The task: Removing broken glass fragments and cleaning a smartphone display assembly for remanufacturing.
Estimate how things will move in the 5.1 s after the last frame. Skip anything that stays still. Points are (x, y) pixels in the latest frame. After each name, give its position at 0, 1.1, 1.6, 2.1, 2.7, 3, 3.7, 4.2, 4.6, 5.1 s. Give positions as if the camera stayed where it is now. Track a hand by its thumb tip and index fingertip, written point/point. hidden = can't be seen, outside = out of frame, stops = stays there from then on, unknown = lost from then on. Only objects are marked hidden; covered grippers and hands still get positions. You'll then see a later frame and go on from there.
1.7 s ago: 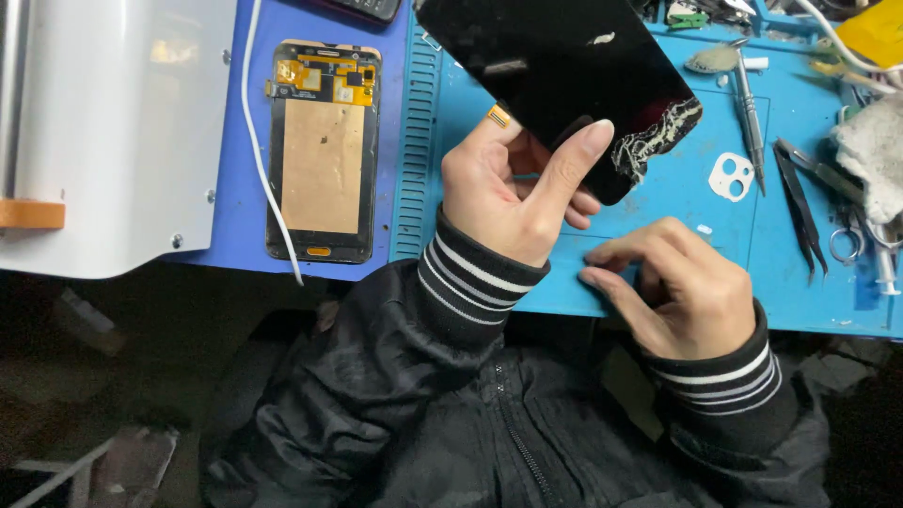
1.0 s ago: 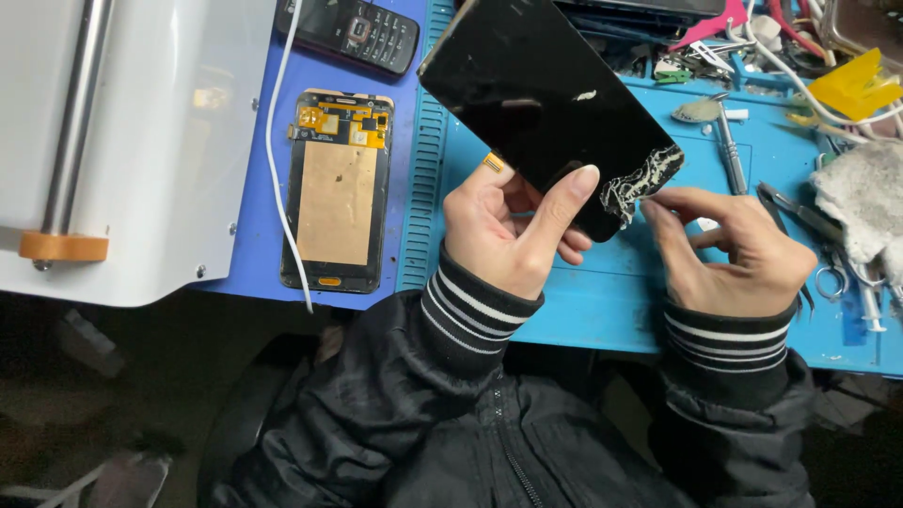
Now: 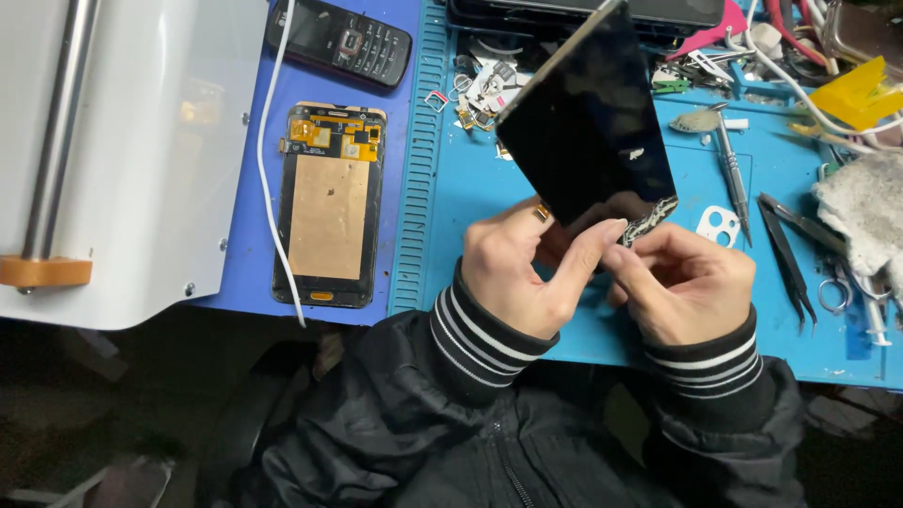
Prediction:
black smartphone display panel with glue residue: (593, 134) (592, 150) (594, 151) (598, 158) (597, 161) (600, 162) (599, 159) (600, 164) stops
left hand: (609, 234)/(598, 219) (609, 241)/(602, 254) (612, 243)/(606, 249) (614, 247)/(610, 250) (616, 253)/(606, 258) (617, 254)/(616, 256) (620, 254)/(614, 252) (622, 259)/(613, 260) (622, 258)/(612, 266) (625, 260)/(612, 274)
right hand: (613, 254)/(624, 267) (628, 248)/(636, 267) (630, 244)/(640, 268) (636, 247)/(640, 267) (652, 241)/(638, 261) (630, 245)/(648, 273) (658, 237)/(641, 266) (666, 235)/(656, 275) (652, 240)/(652, 265) (659, 238)/(658, 268)

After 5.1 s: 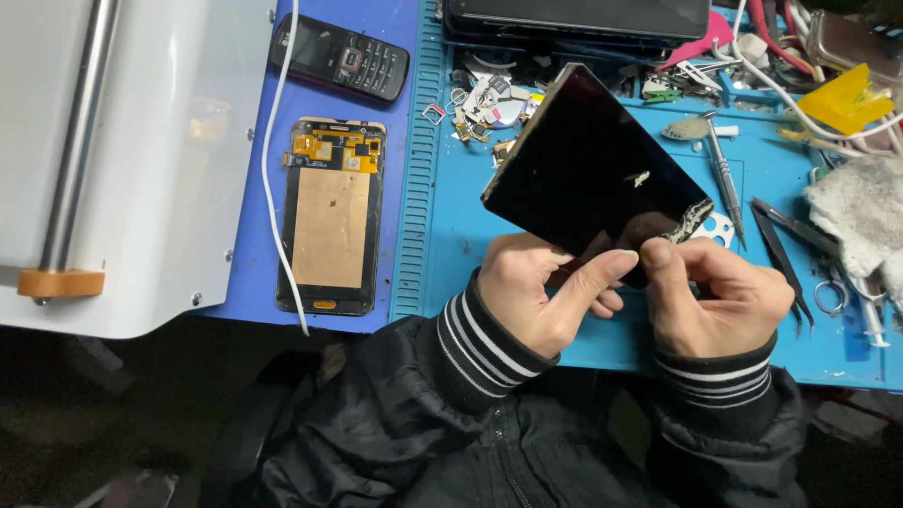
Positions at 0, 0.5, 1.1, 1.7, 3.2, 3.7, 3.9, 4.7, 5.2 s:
black smartphone display panel with glue residue: (595, 178) (595, 182) (596, 177) (601, 193) (586, 189) (586, 193) (600, 205) (588, 193) (577, 186)
left hand: (624, 266)/(611, 280) (627, 268)/(614, 285) (630, 274)/(621, 284) (636, 283)/(626, 282) (625, 270)/(622, 271) (625, 272)/(625, 266) (632, 285)/(630, 283) (621, 268)/(621, 263) (618, 265)/(616, 260)
right hand: (657, 243)/(657, 273) (655, 244)/(664, 274) (673, 241)/(669, 278) (692, 233)/(674, 270) (711, 235)/(669, 291) (721, 242)/(670, 265) (683, 238)/(672, 279) (683, 238)/(657, 261) (678, 242)/(663, 267)

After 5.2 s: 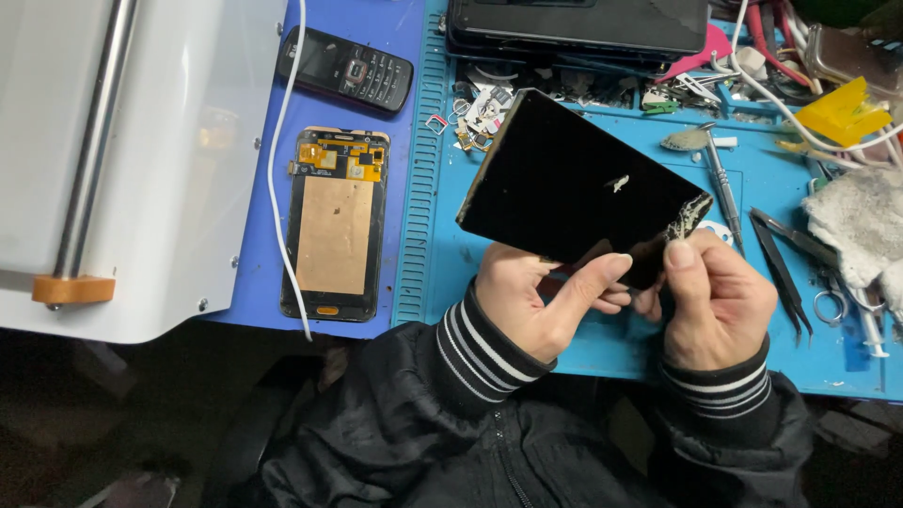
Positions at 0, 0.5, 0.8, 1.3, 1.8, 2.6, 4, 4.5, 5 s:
black smartphone display panel with glue residue: (578, 193) (575, 189) (569, 170) (569, 173) (562, 169) (572, 157) (567, 147) (595, 145) (534, 129)
left hand: (618, 269)/(617, 265) (612, 265)/(613, 258) (603, 254)/(605, 265) (603, 254)/(603, 258) (596, 247)/(598, 252) (597, 239)/(592, 250) (585, 228)/(588, 238) (608, 251)/(607, 246) (554, 199)/(555, 239)
right hand: (679, 248)/(664, 273) (652, 255)/(650, 273) (665, 247)/(641, 277) (653, 250)/(649, 266) (704, 265)/(651, 250) (638, 268)/(622, 278) (648, 271)/(617, 264) (625, 283)/(639, 293) (668, 257)/(662, 275)

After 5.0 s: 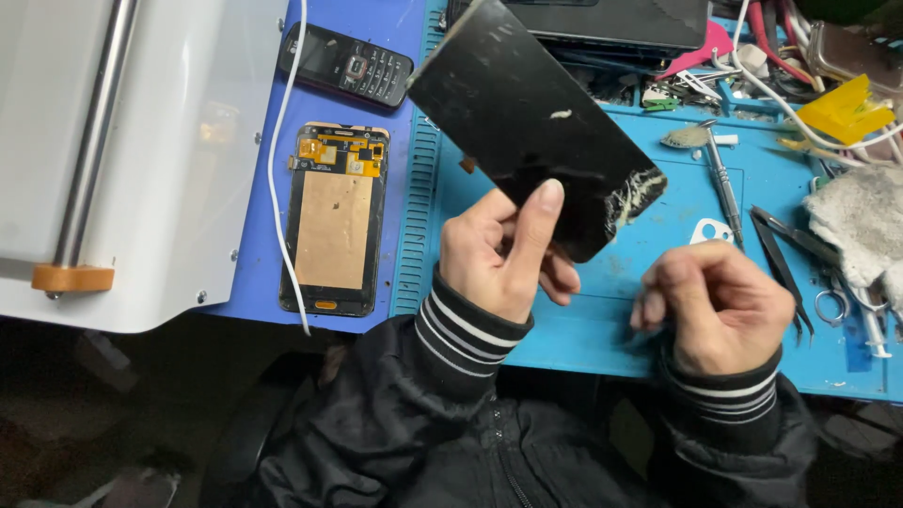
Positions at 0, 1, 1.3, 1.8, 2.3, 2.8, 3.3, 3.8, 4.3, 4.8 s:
black smartphone display panel with glue residue: (536, 127) (557, 135) (565, 125) (576, 158) (586, 169) (604, 168) (586, 162) (582, 151) (582, 148) (560, 135)
left hand: (556, 197)/(558, 238) (582, 225)/(584, 234) (586, 232)/(586, 244) (608, 233)/(598, 254) (621, 245)/(616, 264) (631, 249)/(623, 268) (616, 238)/(599, 286) (598, 235)/(600, 238) (599, 229)/(586, 255) (577, 217)/(588, 221)
right hand: (673, 258)/(666, 276) (648, 256)/(656, 214) (655, 258)/(668, 208) (683, 247)/(692, 210) (645, 269)/(627, 270) (653, 276)/(640, 288) (628, 274)/(639, 300) (692, 266)/(638, 264) (644, 262)/(639, 283) (651, 252)/(660, 222)

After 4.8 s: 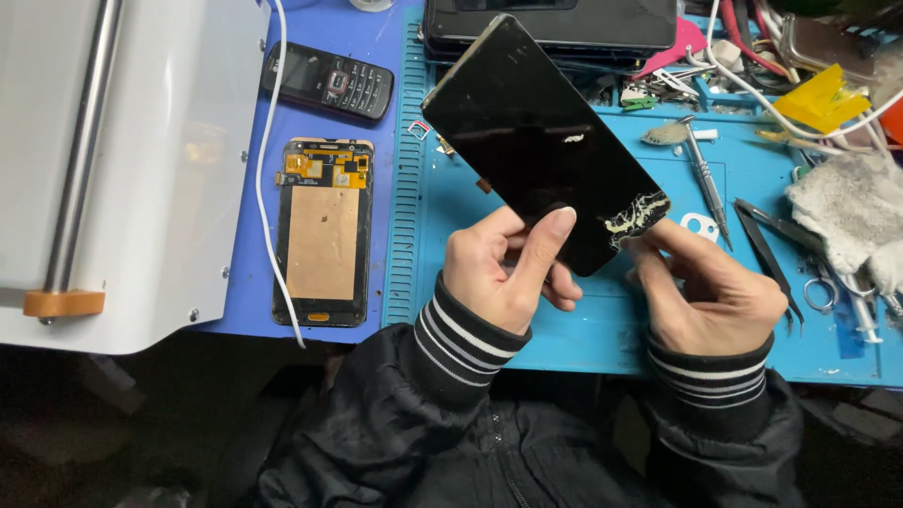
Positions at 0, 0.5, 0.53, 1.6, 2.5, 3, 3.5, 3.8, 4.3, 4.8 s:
black smartphone display panel with glue residue: (545, 144) (548, 151) (547, 152) (651, 156) (704, 156) (689, 174) (678, 162) (675, 155) (676, 163) (685, 166)
left hand: (565, 224)/(576, 226) (577, 233)/(576, 250) (577, 233)/(576, 250) (608, 255)/(595, 253) (596, 255)/(598, 244) (585, 257)/(588, 236) (584, 252)/(582, 240) (580, 249)/(582, 241) (580, 254)/(584, 243) (586, 258)/(591, 236)
right hand: (640, 253)/(648, 224) (640, 249)/(642, 243) (648, 245)/(647, 243) (643, 260)/(636, 255) (622, 274)/(619, 275) (627, 265)/(632, 270) (629, 282)/(627, 271) (627, 279)/(623, 266) (624, 277)/(620, 278) (616, 277)/(614, 275)

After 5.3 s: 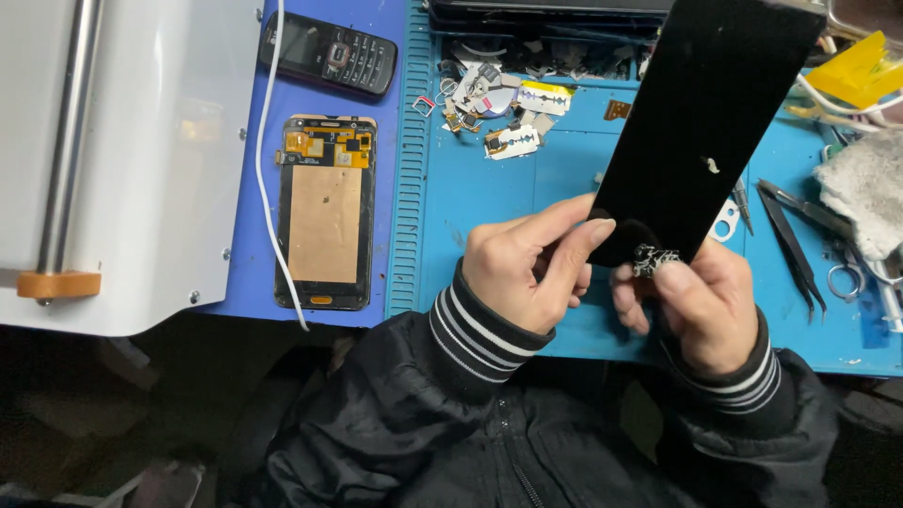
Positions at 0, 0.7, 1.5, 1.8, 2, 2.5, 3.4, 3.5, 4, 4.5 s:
left hand: (597, 234)/(611, 202) (603, 240)/(608, 211) (601, 245)/(606, 216) (594, 233)/(600, 210) (595, 236)/(599, 208) (589, 231)/(592, 202) (600, 236)/(599, 202) (589, 230)/(586, 204) (599, 235)/(596, 202) (586, 228)/(584, 196)
right hand: (667, 268)/(640, 249) (680, 257)/(640, 265) (655, 251)/(639, 258) (648, 265)/(634, 257) (687, 259)/(627, 228) (645, 261)/(625, 212) (641, 241)/(628, 232) (640, 254)/(625, 222) (642, 242)/(627, 239) (659, 265)/(620, 216)

